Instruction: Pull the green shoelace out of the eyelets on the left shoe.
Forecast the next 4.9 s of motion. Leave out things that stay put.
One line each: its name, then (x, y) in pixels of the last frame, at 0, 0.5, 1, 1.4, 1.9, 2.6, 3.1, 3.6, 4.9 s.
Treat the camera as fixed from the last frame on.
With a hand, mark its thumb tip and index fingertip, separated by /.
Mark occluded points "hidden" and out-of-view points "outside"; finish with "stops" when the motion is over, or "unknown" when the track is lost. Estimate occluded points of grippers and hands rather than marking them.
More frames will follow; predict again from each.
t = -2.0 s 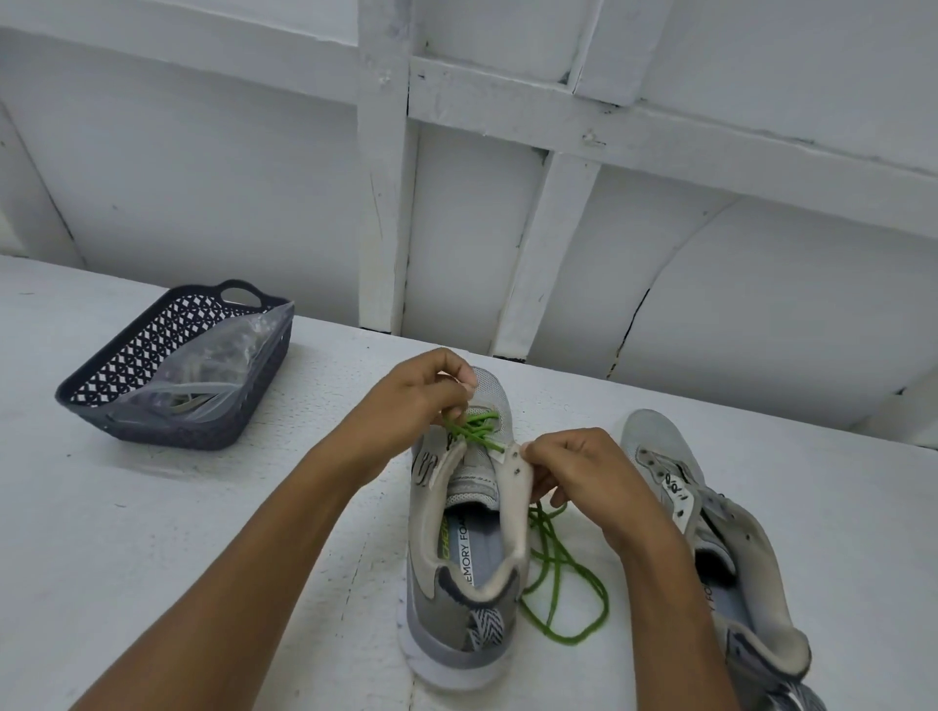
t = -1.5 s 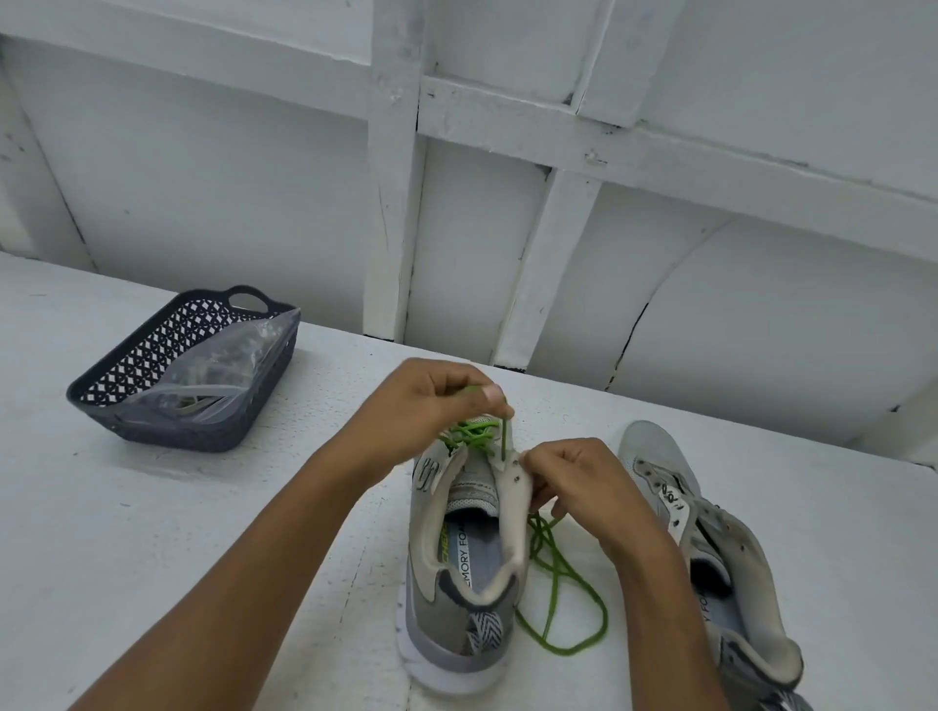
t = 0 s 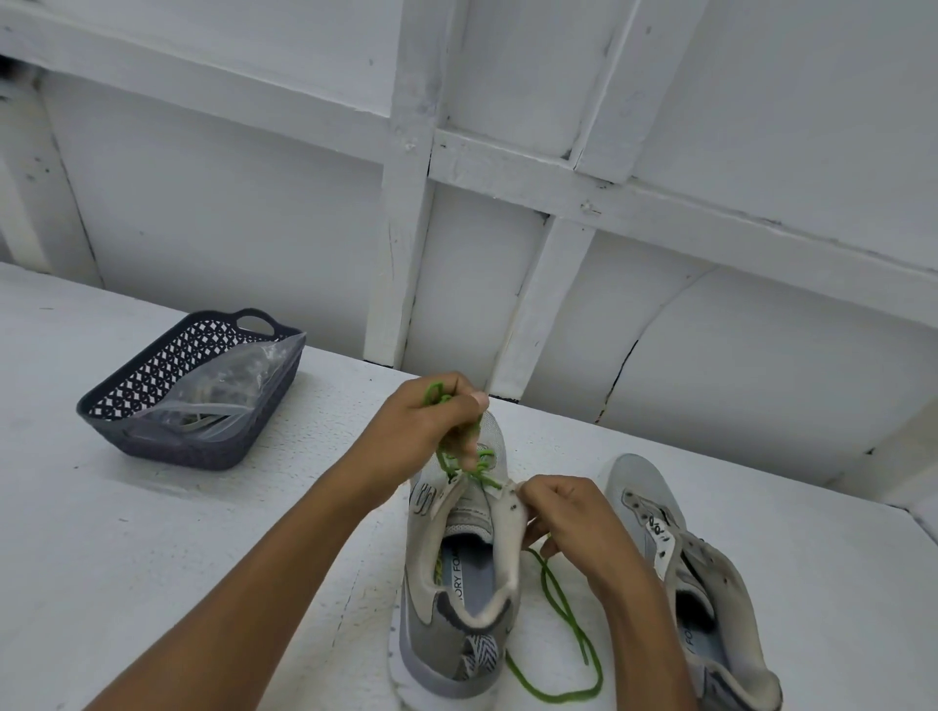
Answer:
green shoelace: (476, 469) (476, 458) (470, 462) (467, 465) (452, 462) (456, 463) (476, 468) (461, 457) (531, 506)
left hand: (482, 397)/(473, 425) (492, 458)/(452, 460) (451, 468)/(415, 476) (418, 465)/(396, 488) (430, 458)/(413, 485) (432, 458)/(416, 484) (438, 458)/(417, 483) (437, 454)/(418, 480) (442, 460)/(420, 482)
right hand: (523, 489)/(522, 522) (512, 487)/(516, 519) (498, 480)/(513, 508) (516, 488)/(523, 511) (456, 479)/(451, 476) (454, 480)/(451, 480) (494, 416)/(493, 434) (473, 425)/(477, 435) (606, 423)/(612, 443)

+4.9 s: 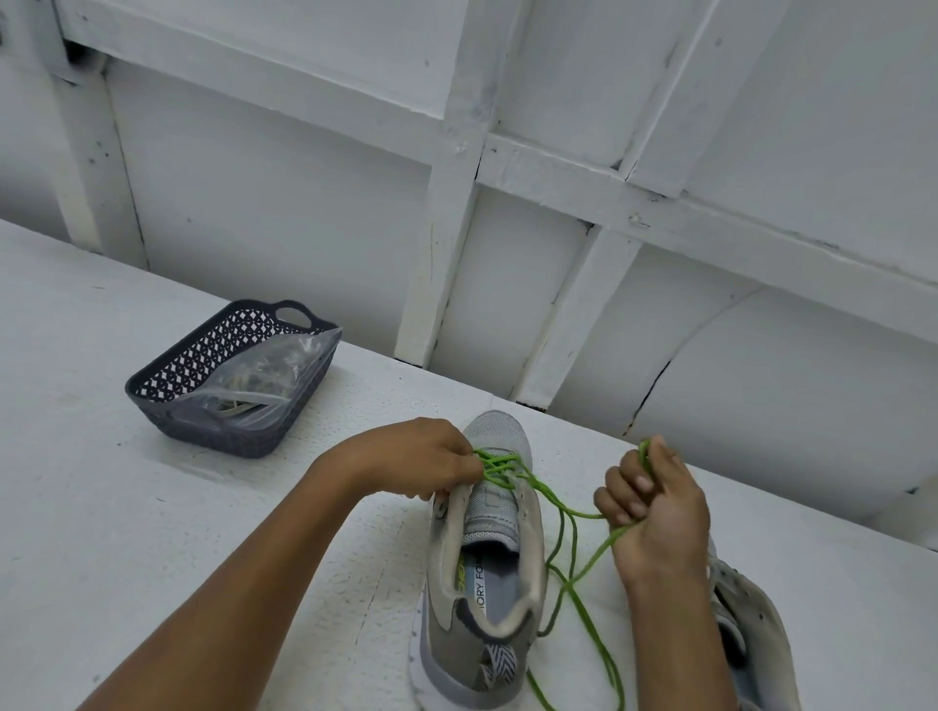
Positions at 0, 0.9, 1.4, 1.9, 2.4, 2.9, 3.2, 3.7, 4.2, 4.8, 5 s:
green shoelace: (561, 520) (562, 564) (558, 565) (513, 470) (558, 569) (499, 467) (517, 475) (498, 465) (500, 474) (482, 466) (486, 466)
left hand: (473, 466)/(451, 487) (498, 439)/(492, 443) (507, 477)/(505, 461) (510, 395)/(509, 409) (514, 475)/(518, 479) (483, 370)/(487, 393) (506, 465)/(501, 470) (480, 362)/(484, 399) (489, 463)/(466, 476) (449, 389)/(430, 395) (477, 429)/(459, 416)
right hand: (644, 442)/(651, 464) (543, 488)/(578, 519) (540, 490)/(573, 516) (546, 493)/(581, 518) (543, 492)/(571, 519) (544, 497)/(573, 523) (545, 498)/(560, 526) (551, 501)/(557, 531) (545, 498)/(556, 530) (545, 496)/(560, 535) (519, 476)/(540, 502)

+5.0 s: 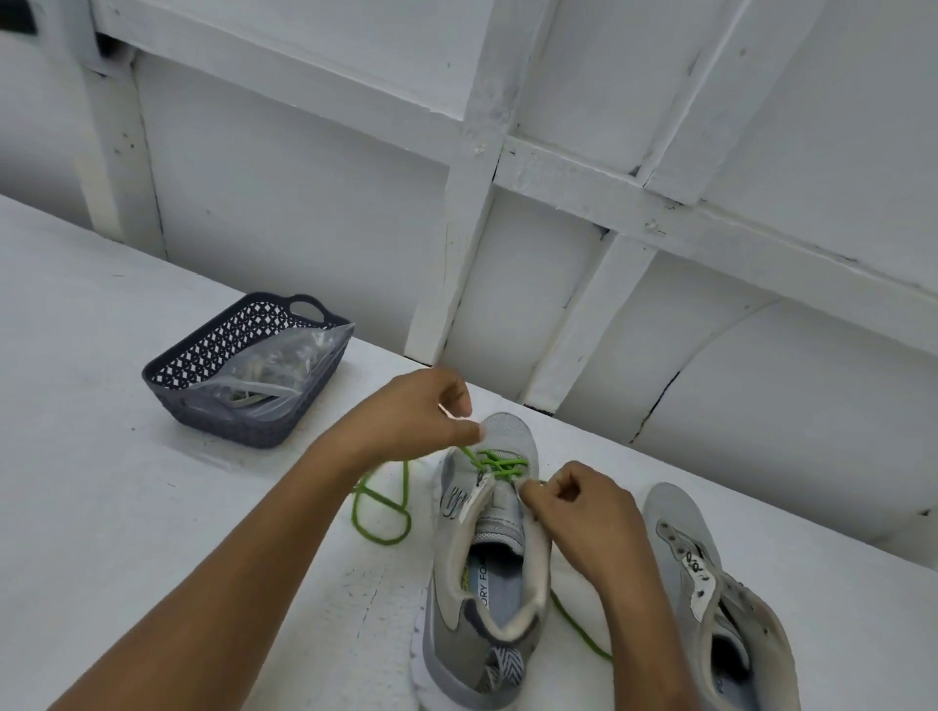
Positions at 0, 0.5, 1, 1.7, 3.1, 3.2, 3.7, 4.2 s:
green shoelace: (492, 466) (501, 471) (497, 466) (501, 464) (498, 454) (517, 457) (508, 461) (530, 477)
left hand: (485, 430)/(467, 416) (458, 464)/(435, 481) (469, 460)/(453, 473) (476, 464)/(464, 472) stops
right hand: (525, 478)/(545, 505) (560, 506)/(559, 495) (527, 490)/(489, 458) (526, 446)/(539, 452) (510, 433)/(507, 441) (536, 416)/(532, 427) (505, 471)/(504, 482) (558, 409)/(553, 431)

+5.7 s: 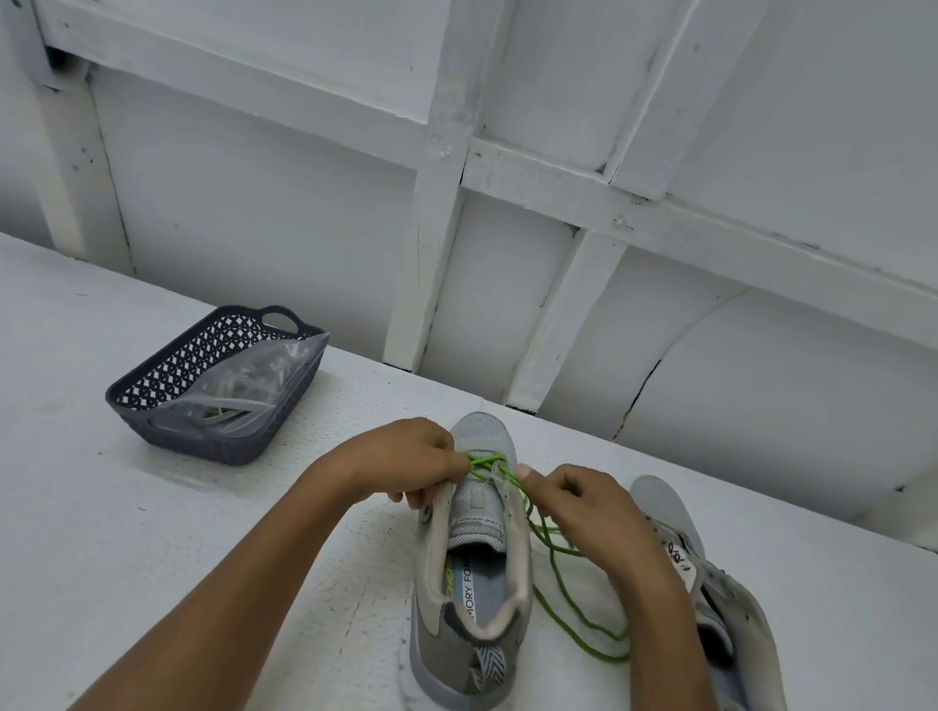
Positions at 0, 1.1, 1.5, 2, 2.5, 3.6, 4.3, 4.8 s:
green shoelace: (545, 534) (564, 591) (567, 603) (568, 603) (564, 598) (469, 461) (486, 470) (470, 462)
left hand: (457, 469)/(445, 479) (441, 421)/(440, 419) (496, 473)/(493, 472) (498, 440)/(494, 447) (494, 452)/(490, 457) (467, 392)/(477, 413) (465, 468)/(457, 472) (474, 381)/(472, 390)
right hand: (518, 461)/(540, 507) (529, 484)/(547, 506) (517, 477)/(537, 502) (524, 477)/(548, 503) (520, 482)/(549, 503) (524, 486)/(547, 509) stops

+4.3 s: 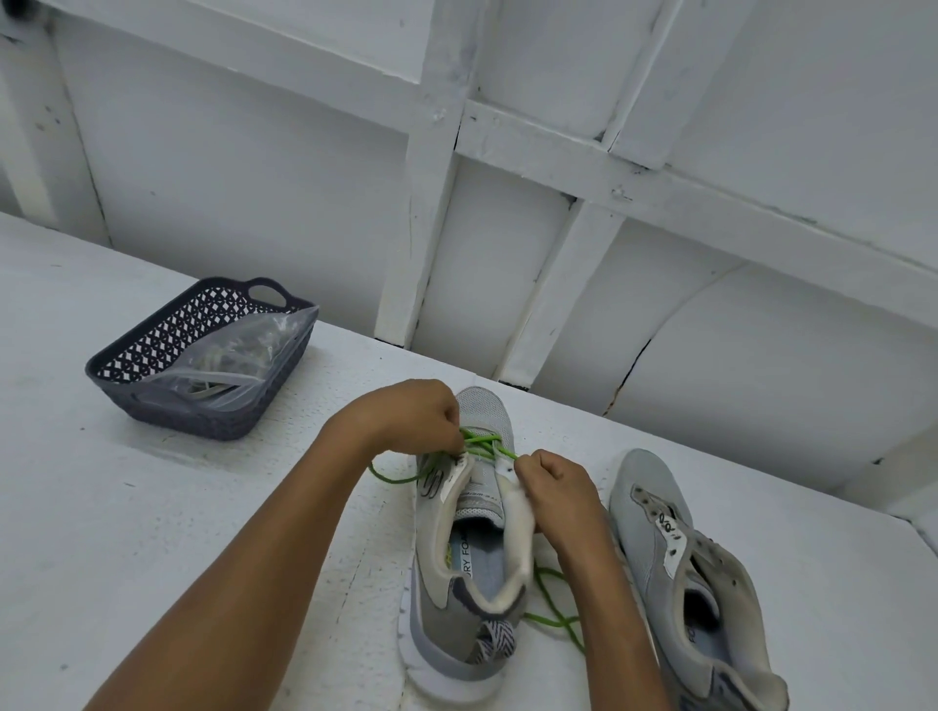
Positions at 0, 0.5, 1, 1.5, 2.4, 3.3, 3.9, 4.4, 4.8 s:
green shoelace: (481, 444) (466, 435) (464, 441) (485, 442) (490, 437) (487, 431) (476, 440) (504, 442) (482, 438)
left hand: (459, 442)/(451, 447) (470, 354)/(468, 363) (454, 430)/(437, 441) (466, 434)/(435, 434) (452, 430)/(440, 426) (456, 429)/(445, 430) stops
right hand: (518, 461)/(543, 482) (518, 463)/(546, 486) (512, 452)/(530, 479) (506, 452)/(509, 441) (529, 453)/(529, 442) (510, 390)/(502, 413) (488, 457)/(486, 457) (538, 374)/(544, 393) (493, 452)/(501, 457)

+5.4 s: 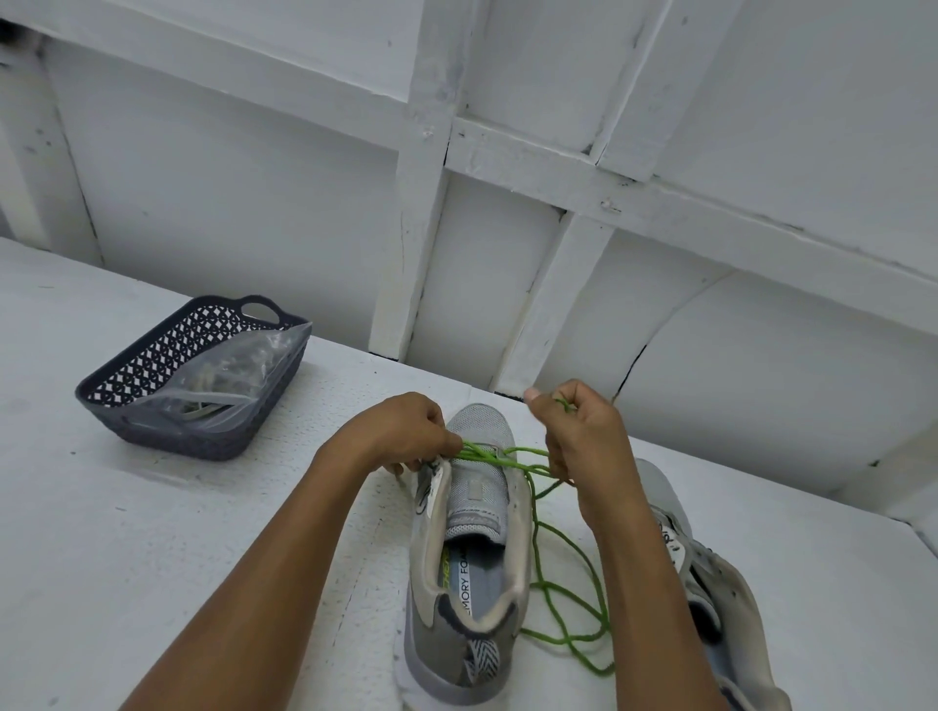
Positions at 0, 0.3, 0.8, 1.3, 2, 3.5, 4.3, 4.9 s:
green shoelace: (536, 498) (547, 542) (551, 544) (562, 570) (560, 588) (568, 584) (567, 579) (449, 448)
left hand: (455, 443)/(441, 448) (457, 444)/(444, 446) (452, 445)/(442, 446) (473, 444)/(479, 437) (458, 411)/(453, 413) (477, 455)/(476, 458) (479, 454)/(463, 456) (460, 346)/(459, 371)
right hand: (527, 389)/(555, 420) (502, 444)/(538, 481) (583, 384)/(595, 420) (498, 446)/(525, 483) (516, 469)/(527, 482) (511, 466)/(547, 485) stops

